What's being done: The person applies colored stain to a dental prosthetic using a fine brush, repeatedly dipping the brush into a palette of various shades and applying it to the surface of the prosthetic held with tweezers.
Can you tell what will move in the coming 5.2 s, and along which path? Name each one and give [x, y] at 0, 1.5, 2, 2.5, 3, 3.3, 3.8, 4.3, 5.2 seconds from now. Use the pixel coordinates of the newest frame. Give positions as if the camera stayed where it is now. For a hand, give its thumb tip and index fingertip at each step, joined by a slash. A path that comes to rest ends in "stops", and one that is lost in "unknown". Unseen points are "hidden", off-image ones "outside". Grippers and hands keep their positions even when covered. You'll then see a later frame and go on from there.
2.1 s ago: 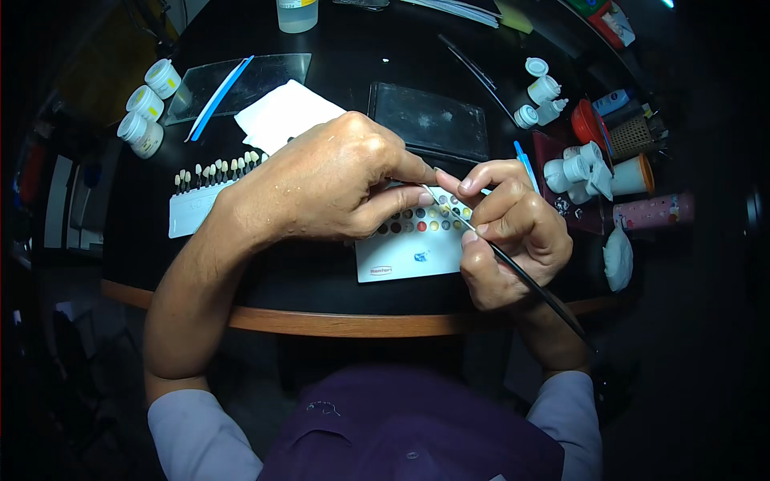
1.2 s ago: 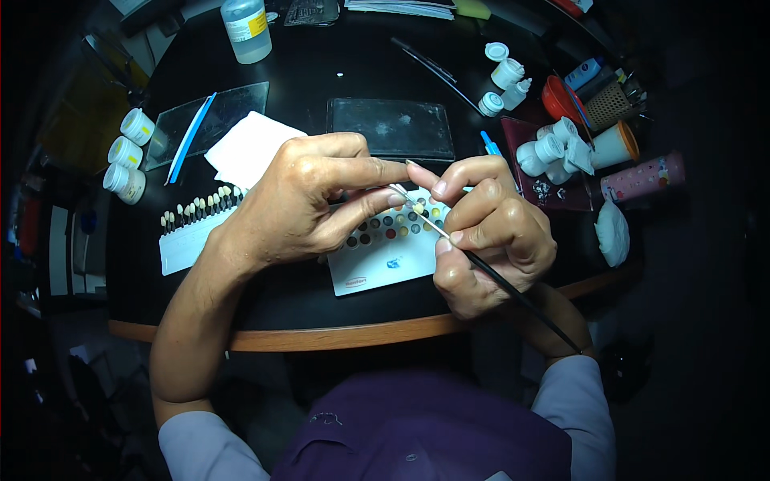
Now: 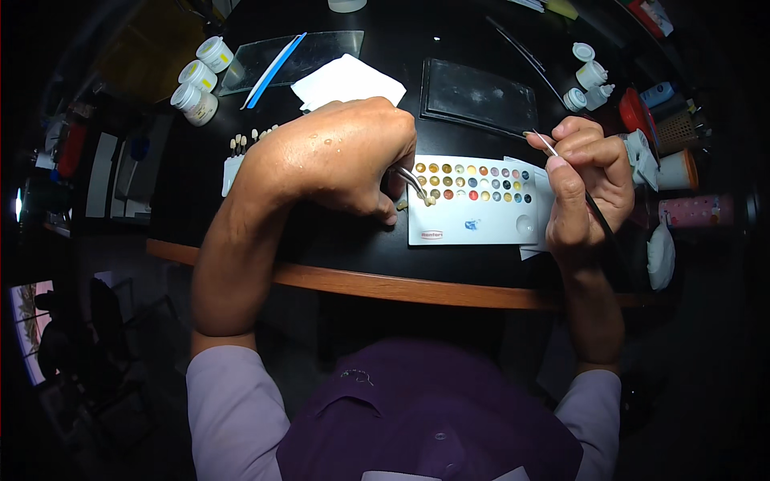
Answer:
fine black-handled brush: [588, 201] [507, 199] [510, 208] [533, 209] [552, 194] [563, 192] stops
metal tweezers: [404, 174] [390, 183] [372, 125] [427, 125] [430, 108] [443, 102] [444, 116] [440, 130] [439, 130]
small ivory dental crown: [431, 201] [415, 207] [398, 145] [456, 143] [459, 125] [469, 123] [463, 133] [455, 151] [453, 151]
single tooth shade tab: [399, 206] [384, 205] [402, 168] [458, 178] [480, 147] [497, 143] [499, 146] [490, 160] [485, 158]
left hand: [383, 210]/[390, 176] [353, 206]/[359, 177] [359, 163]/[356, 144] [431, 164]/[427, 144] [450, 134]/[447, 125] [431, 116]/[454, 92] [435, 115]/[449, 112] [433, 133]/[450, 132] [432, 136]/[449, 131]
right hand: [554, 160]/[564, 152] [472, 232]/[473, 128] [470, 263]/[470, 150] [478, 176]/[478, 171] [488, 153]/[487, 144] [503, 148]/[499, 137] [507, 150]/[506, 144] [502, 164]/[499, 155] [498, 163]/[494, 156]

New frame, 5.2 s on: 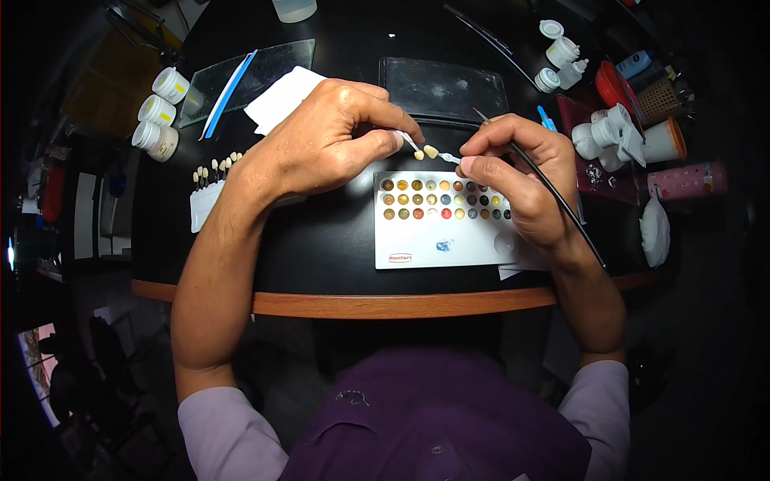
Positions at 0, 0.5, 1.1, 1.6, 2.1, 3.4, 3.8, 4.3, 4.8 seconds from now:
fine black-handled brush: [545, 182] [519, 191] [558, 196] [520, 197] [513, 201] [558, 180] [541, 219] [535, 252] [534, 250]
metal tweezers: [401, 135] [398, 132] [394, 120] [391, 118] [392, 121] [407, 131] [421, 144] [431, 157] [433, 159]
small ivory dental crown: [419, 155] [417, 153] [415, 142] [414, 143] [414, 146] [431, 153] [441, 166] [450, 179] [450, 181]
left hand: [393, 142]/[412, 134] [388, 140]/[406, 130] [371, 125]/[394, 107] [370, 125]/[387, 101] [370, 130]/[386, 105] [397, 136]/[414, 120] [420, 156]/[446, 130] [420, 167]/[444, 143] [420, 168]/[448, 145]
right hand: [467, 162]/[463, 154] [463, 160]/[460, 153] [491, 154]/[476, 139] [469, 193]/[457, 178] [463, 199]/[453, 186] [515, 174]/[504, 158] [485, 192]/[502, 184] [475, 211]/[501, 216] [476, 209]/[501, 215]

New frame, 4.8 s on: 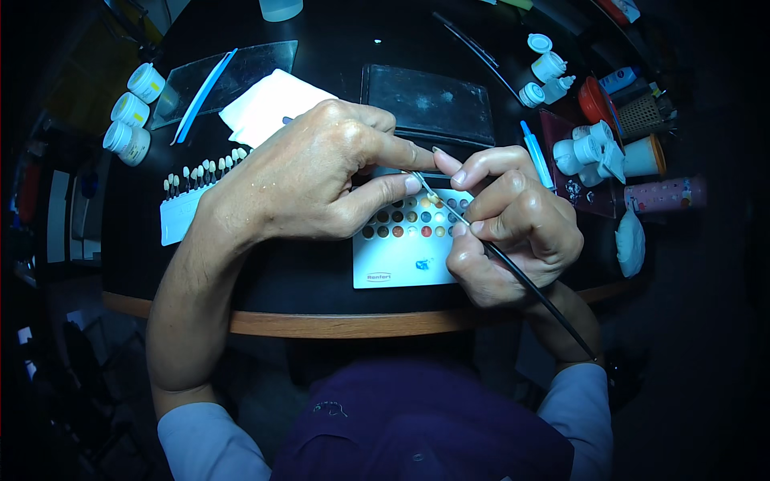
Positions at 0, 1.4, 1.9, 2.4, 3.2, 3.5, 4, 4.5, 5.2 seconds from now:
fine black-handled brush: [517, 272] [520, 272] [517, 272] [521, 272] [525, 274] [593, 203] [583, 212] [522, 206] [500, 207]
metal tweezers: [415, 174] [414, 174] [413, 173] [415, 173] [416, 174] [401, 155] [399, 158] [377, 130] [375, 132]
small ivory dental crown: [432, 197] [432, 197] [431, 196] [433, 198] [435, 199] [421, 179] [416, 182] [398, 154] [395, 157]
left hand: [402, 184]/[431, 160] [402, 183]/[427, 159] [402, 183]/[427, 159] [400, 184]/[431, 159] [400, 184]/[432, 161] [394, 164]/[418, 140] [390, 165]/[408, 143] [363, 138]/[386, 114] [351, 140]/[378, 113]
right hand: [459, 228]/[486, 236] [459, 229]/[486, 235] [457, 229]/[481, 234] [461, 231]/[487, 235] [465, 233]/[492, 237] [529, 194]/[543, 194] [533, 221]/[539, 210] [467, 209]/[463, 197] [437, 209]/[435, 199]

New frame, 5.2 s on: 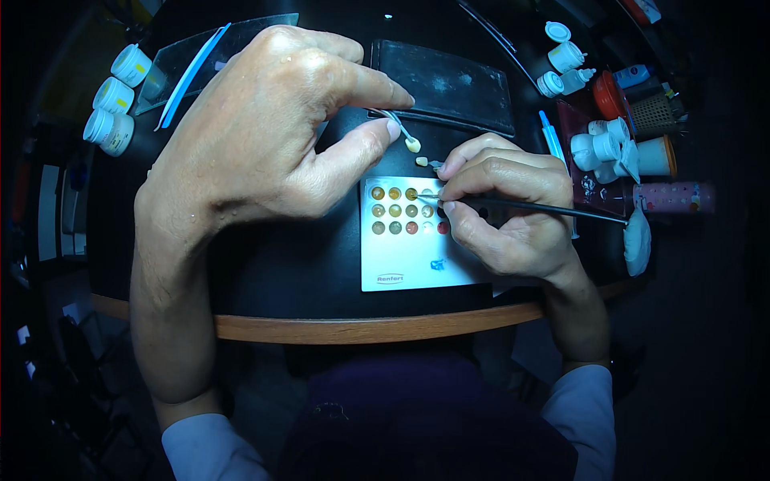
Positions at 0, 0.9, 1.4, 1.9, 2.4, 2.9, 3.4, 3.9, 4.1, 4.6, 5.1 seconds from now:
fine black-handled brush: [525, 206] [543, 208] [550, 267] [547, 271] [547, 270] [546, 270] [549, 268] stops
metal tweezers: [390, 115] [396, 122] [423, 143] [439, 159] stops
small ivory dental crown: [413, 144] [419, 152] [444, 168] [458, 185] stops
left hand: [362, 123]/[393, 93] [376, 135]/[399, 104] [414, 150]/[445, 121] [424, 168]/[455, 142] stops
right hand: [455, 204]/[453, 193] [473, 197]/[476, 186] [488, 216]/[512, 215] [486, 223]/[512, 225] [486, 221]/[511, 223] [487, 221]/[510, 227] [487, 221]/[513, 225] stops

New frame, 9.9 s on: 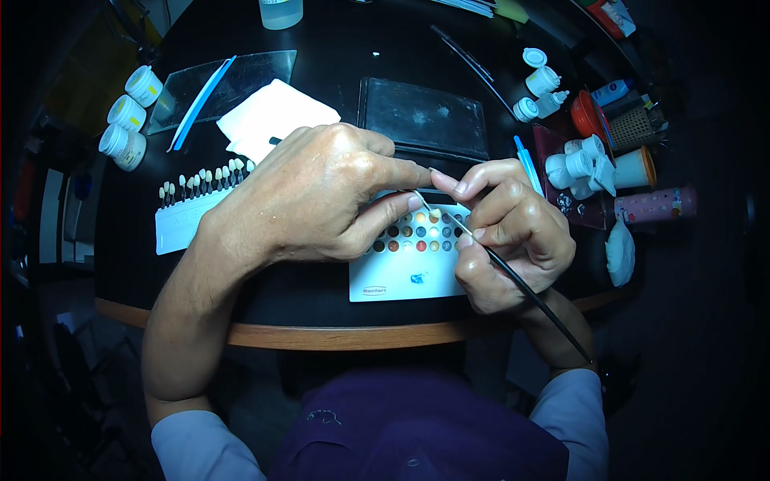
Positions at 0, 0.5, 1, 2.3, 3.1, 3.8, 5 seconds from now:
fine black-handled brush: [517, 280] [515, 280] hidden [527, 289] stops
metal tweezers: [416, 192] [417, 194] hidden [431, 187] [433, 189] [428, 192] [427, 196]
small ivory dental crown: [436, 214] [435, 216] hidden [451, 213] [453, 217] [448, 218] [448, 224]

